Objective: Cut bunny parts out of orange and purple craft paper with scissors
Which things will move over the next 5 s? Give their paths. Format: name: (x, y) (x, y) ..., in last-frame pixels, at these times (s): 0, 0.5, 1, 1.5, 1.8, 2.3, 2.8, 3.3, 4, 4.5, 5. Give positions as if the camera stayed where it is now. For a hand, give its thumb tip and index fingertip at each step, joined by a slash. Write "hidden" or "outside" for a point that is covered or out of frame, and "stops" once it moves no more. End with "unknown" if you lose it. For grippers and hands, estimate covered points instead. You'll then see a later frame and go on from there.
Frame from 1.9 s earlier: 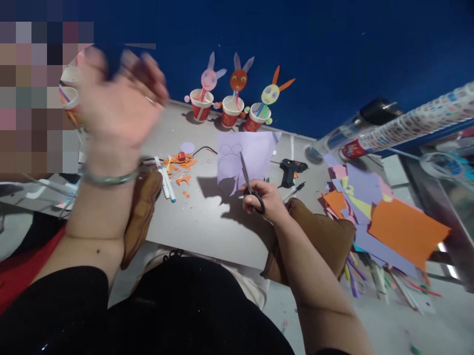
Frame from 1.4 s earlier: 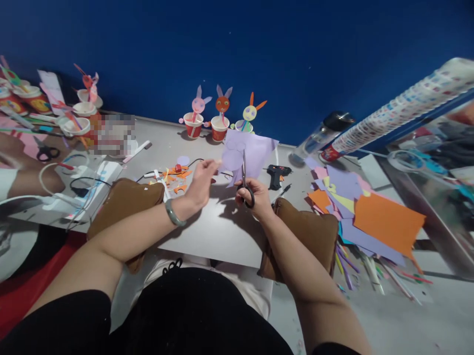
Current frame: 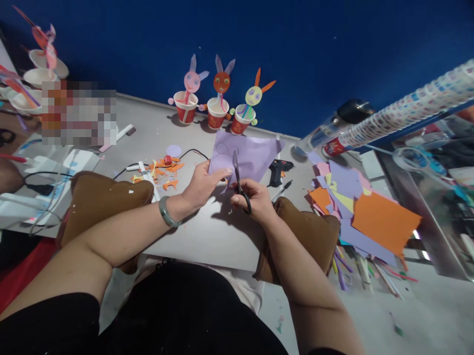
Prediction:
left hand: (232, 168)/(228, 171) (230, 163)/(227, 169) (229, 163)/(225, 170) (230, 163)/(223, 172) (230, 163)/(222, 171) (229, 164)/(223, 170) (229, 167)/(219, 173) (229, 168)/(219, 175) stops
right hand: (228, 196)/(232, 189) (226, 202)/(230, 192) (229, 197)/(231, 192) (228, 197)/(231, 192) (229, 197)/(232, 192) (230, 198)/(233, 192) (229, 200)/(234, 191) (231, 204)/(236, 192) (232, 205)/(238, 193) stops

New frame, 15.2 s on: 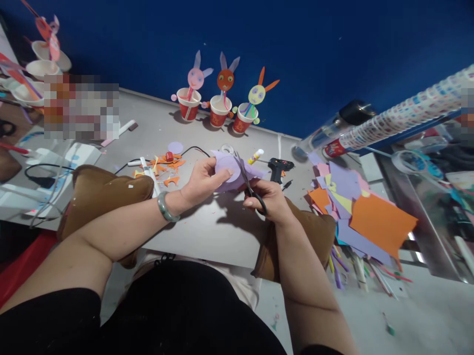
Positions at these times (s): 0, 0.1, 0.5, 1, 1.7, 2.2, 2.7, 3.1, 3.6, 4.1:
right hand: (241, 204)/(241, 192) (241, 203)/(241, 192) (240, 204)/(240, 192) (239, 204)/(240, 192) (239, 204)/(240, 192) (239, 204)/(240, 192) (237, 204)/(239, 192) (234, 206)/(236, 194) (234, 209)/(238, 196) (233, 209)/(238, 195)

